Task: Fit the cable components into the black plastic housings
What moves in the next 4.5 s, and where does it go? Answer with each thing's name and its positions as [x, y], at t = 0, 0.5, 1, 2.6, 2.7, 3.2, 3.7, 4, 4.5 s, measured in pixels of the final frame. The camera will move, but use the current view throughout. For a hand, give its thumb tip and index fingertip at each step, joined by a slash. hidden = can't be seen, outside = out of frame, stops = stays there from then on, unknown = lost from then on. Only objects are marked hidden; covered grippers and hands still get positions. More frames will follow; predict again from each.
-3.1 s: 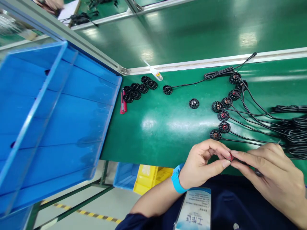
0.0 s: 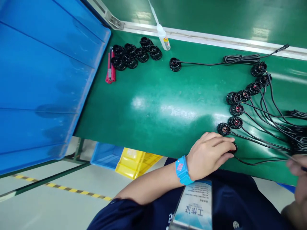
black round plastic housing: [233, 148] [232, 148] [232, 149] [229, 140] [229, 140] [226, 136] [226, 138] stops
black cable with red circuit board: [249, 164] [246, 164] [244, 163] [251, 157] stops
bunch of black cables with housings: [290, 131] [290, 131] [290, 131] outside outside outside outside [294, 142] [300, 145]
left hand: [235, 155]/[235, 151] [235, 155]/[231, 150] [234, 155]/[232, 149] [224, 153]/[239, 99] [224, 153]/[238, 99] [220, 144]/[231, 97] [230, 132]/[235, 96] [250, 70]/[263, 70] [234, 75]/[242, 72]

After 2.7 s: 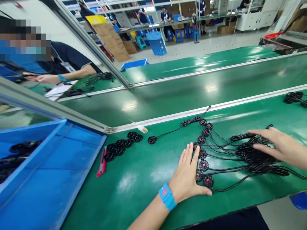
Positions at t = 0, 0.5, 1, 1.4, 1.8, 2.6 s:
left hand: [212, 198]/[198, 145] [207, 189]/[194, 146] [203, 173]/[195, 145] [200, 124]/[208, 120] [193, 130]/[198, 125] [216, 205]/[209, 145]
right hand: [257, 147]/[248, 133] [262, 143]/[255, 136] unknown

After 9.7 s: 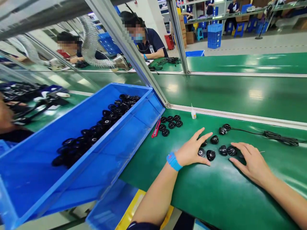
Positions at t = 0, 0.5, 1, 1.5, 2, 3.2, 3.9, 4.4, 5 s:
black round plastic housing: [201, 153] [201, 154] [201, 154] [202, 149] hidden [196, 141] hidden hidden hidden
black round plastic housing: [211, 155] [211, 155] [211, 155] [211, 155] [211, 150] [206, 160] hidden hidden hidden
black round plastic housing: [232, 151] [227, 152] [233, 147] [232, 149] [235, 154] [236, 156] hidden hidden hidden
black round plastic housing: [203, 143] [200, 141] [200, 136] [198, 132] [198, 132] [191, 131] hidden hidden hidden
black round plastic housing: [223, 130] [223, 130] [223, 130] [225, 139] [230, 146] [230, 146] hidden hidden hidden
left hand: [211, 168]/[212, 134] [208, 146]/[211, 140] [201, 142]/[199, 138] [201, 150]/[206, 146] [213, 151]/[215, 145] [194, 134]/[193, 126] [229, 162]/[225, 141] [195, 138]/[197, 125] [228, 160]/[235, 146]
right hand: [232, 159]/[231, 145] [222, 159]/[217, 151] [227, 148]/[227, 144] [227, 140]/[226, 138] [224, 134]/[224, 127] [235, 164]/[234, 133] [232, 148]/[234, 128] [266, 160]/[264, 154] outside

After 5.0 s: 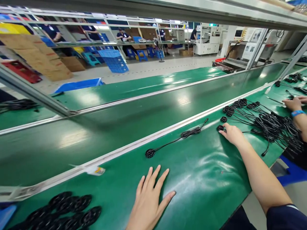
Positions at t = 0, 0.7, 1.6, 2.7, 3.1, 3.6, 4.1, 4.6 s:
black housing with attached cable: [221, 128] [178, 171] [180, 177] [162, 193] [167, 195] [167, 196] [167, 195] [166, 193]
left hand: [169, 190]/[168, 170] [170, 190]/[166, 167] [177, 190]/[171, 169] [155, 201]/[163, 181] [154, 198]/[172, 181] [154, 199]/[174, 182] [154, 199]/[172, 180] [154, 199]/[169, 181]
right hand: [220, 133]/[223, 128] [180, 175]/[183, 164] [239, 140]/[238, 135] [187, 191]/[179, 192] [190, 192]/[180, 191] [190, 193]/[181, 195] [192, 195]/[181, 196] [192, 192]/[183, 191]

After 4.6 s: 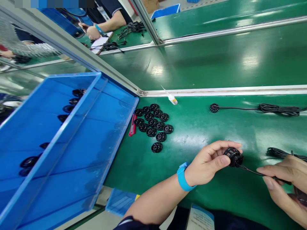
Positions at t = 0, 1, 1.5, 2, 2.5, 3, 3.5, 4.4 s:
small dark-handled screwdriver: [300, 195] [292, 196] [292, 200] [290, 199] [292, 192] [292, 198] [290, 197] [284, 190]
black housing with attached cable: [234, 157] [235, 157] [232, 153] [231, 149] [233, 154] [235, 156] [235, 157] [234, 154]
left hand: [232, 161]/[241, 148] [236, 159]/[242, 150] [230, 150]/[238, 144] [232, 156]/[233, 142] [233, 162]/[236, 148] [233, 155]/[241, 146] [235, 154]/[240, 150] [233, 152]/[239, 146]
right hand: [266, 181]/[258, 172] [260, 172]/[257, 171] [259, 174]/[255, 170] [258, 176]/[253, 166] [260, 167]/[256, 162] [268, 177]/[256, 167] [262, 172]/[253, 166] [254, 167]/[251, 166]

